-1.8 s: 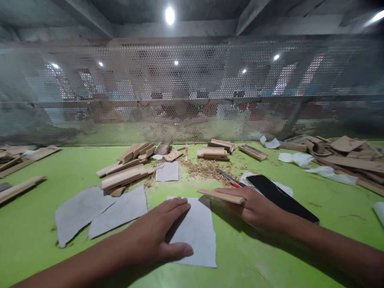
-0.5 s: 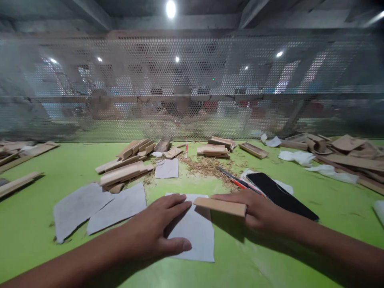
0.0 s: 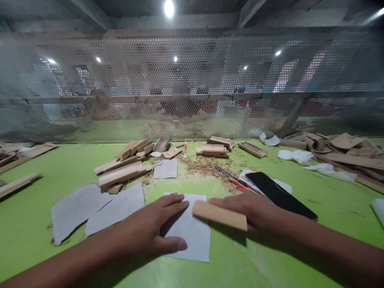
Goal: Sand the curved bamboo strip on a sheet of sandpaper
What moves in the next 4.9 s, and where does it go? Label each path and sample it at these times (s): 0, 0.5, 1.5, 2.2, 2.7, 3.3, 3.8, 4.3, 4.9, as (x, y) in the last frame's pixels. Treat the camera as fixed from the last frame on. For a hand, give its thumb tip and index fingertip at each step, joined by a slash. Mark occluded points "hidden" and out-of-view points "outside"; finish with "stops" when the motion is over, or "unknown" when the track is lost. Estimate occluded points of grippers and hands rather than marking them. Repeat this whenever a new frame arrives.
curved bamboo strip: (220, 215) (219, 214) (218, 212) (220, 200) (226, 193) (217, 213) (215, 204) (210, 226) (216, 250)
left hand: (184, 249)/(189, 204) (183, 259)/(186, 203) (179, 255)/(184, 202) (179, 253)/(182, 199) (177, 253)/(180, 199) (179, 254)/(182, 201) (183, 253)/(184, 198) (183, 255)/(186, 202) (182, 254)/(187, 202)
right hand: (222, 233)/(204, 223) (220, 230)/(203, 219) (217, 230)/(201, 226) (217, 201)/(220, 214) (235, 190)/(225, 213) (215, 219)/(213, 227) (210, 209)/(195, 201) (207, 218)/(210, 232) (223, 242)/(200, 223)

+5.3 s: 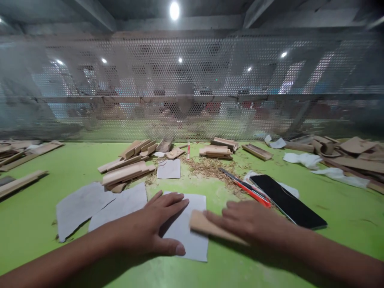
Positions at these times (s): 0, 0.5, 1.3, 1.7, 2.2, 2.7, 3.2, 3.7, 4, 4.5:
curved bamboo strip: (217, 229) (216, 213) (218, 232) (220, 221) (225, 210) (215, 219) (211, 226) (211, 224) (219, 205) (236, 186)
pale gray sandpaper sheet: (183, 226) (180, 225) (179, 226) (179, 228) (177, 231) stops
left hand: (184, 258)/(189, 201) (182, 257)/(189, 201) (188, 260)/(191, 200) (189, 261)/(191, 201) (189, 269)/(194, 205) (197, 250)/(192, 201) (193, 255)/(189, 202) stops
right hand: (228, 230)/(205, 215) (223, 211)/(204, 204) (228, 226)/(204, 212) (230, 219)/(207, 211) (232, 222)/(208, 197) (222, 225)/(201, 211) (219, 241)/(196, 216) (220, 241)/(194, 217) (220, 229)/(198, 205) (233, 183)/(231, 194)

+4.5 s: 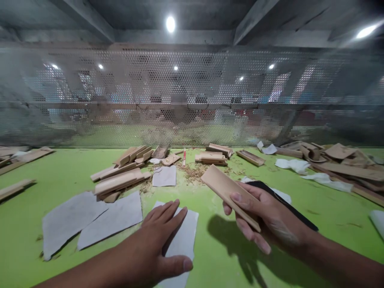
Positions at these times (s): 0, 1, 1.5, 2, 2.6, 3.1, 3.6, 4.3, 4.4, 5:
curved bamboo strip: (231, 195) (210, 225) (209, 217) (207, 222) (204, 239) (211, 213) (226, 204) (208, 221) (206, 224) (203, 241)
left hand: (191, 269)/(185, 210) (191, 262)/(186, 208) (191, 264)/(185, 208) (191, 262)/(185, 208) (188, 263)/(185, 209) (190, 259)/(184, 207) (190, 260)/(184, 208) (190, 257)/(183, 207) (189, 256)/(183, 208) (187, 258)/(184, 208)
right hand: (227, 193)/(226, 204) (208, 229)/(207, 227) (206, 228)/(200, 231) (212, 242)/(194, 227) (215, 247)/(195, 230) (217, 226)/(198, 207) (221, 197)/(215, 195) (214, 228)/(195, 215) (215, 237)/(194, 222) (211, 252)/(190, 235)

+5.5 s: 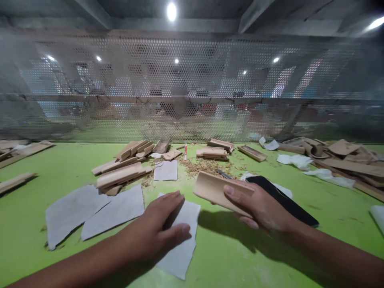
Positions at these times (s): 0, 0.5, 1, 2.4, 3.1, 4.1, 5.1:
curved bamboo strip: (224, 193) (221, 201) (218, 218) (225, 207) (225, 190) (250, 190) (215, 221)
pale gray sandpaper sheet: (170, 234) (165, 233) (153, 228) (180, 177) (181, 174) (200, 237) (182, 225)
left hand: (186, 225)/(181, 194) (158, 240)/(168, 200) (164, 196)/(162, 192) (165, 193)/(164, 199) (179, 199)/(176, 205) (183, 231)/(197, 218) (183, 241)/(185, 201)
right hand: (222, 187)/(217, 193) (216, 196)/(215, 205) (216, 213)/(215, 226) (226, 197)/(219, 212) (229, 184)/(224, 198) (245, 181)/(247, 209) (211, 215)/(197, 208)

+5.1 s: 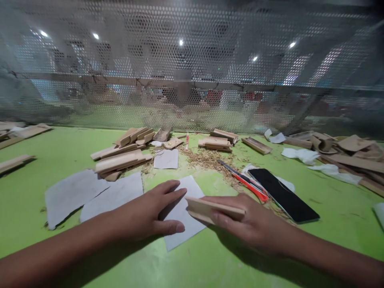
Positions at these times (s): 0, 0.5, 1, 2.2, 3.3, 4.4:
curved bamboo strip: (214, 211) (214, 204) (212, 209) (196, 224) (199, 206) (200, 216)
pale gray sandpaper sheet: (180, 213) (171, 206) stops
left hand: (181, 229)/(184, 190) (185, 225)/(188, 190) (186, 227)/(190, 192) (186, 231)/(186, 190) (191, 243)/(185, 189) (190, 236)/(185, 189)
right hand: (211, 205)/(195, 198) (208, 207)/(196, 199) (208, 210)/(193, 209) (199, 219)/(185, 213) (204, 228)/(184, 208) (198, 211)/(183, 198)

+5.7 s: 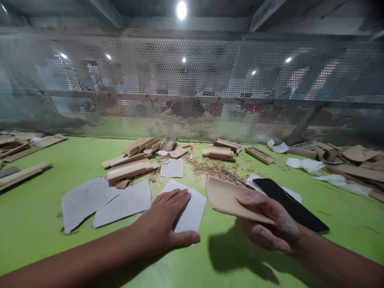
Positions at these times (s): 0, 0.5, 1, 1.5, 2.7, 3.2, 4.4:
curved bamboo strip: (235, 200) (212, 206) (214, 208) (213, 225) (223, 186) (233, 194) (215, 205)
left hand: (199, 240)/(195, 195) (200, 241)/(192, 195) (198, 241)/(190, 195) (197, 234)/(189, 192) (199, 233)/(189, 192) (197, 233)/(189, 193) (195, 234)/(188, 192)
right hand: (233, 195)/(258, 234) (219, 220)/(200, 213) (215, 224)/(207, 229) (219, 223)/(202, 217) (219, 192)/(217, 181) (228, 187)/(238, 206) (216, 217)/(206, 213)

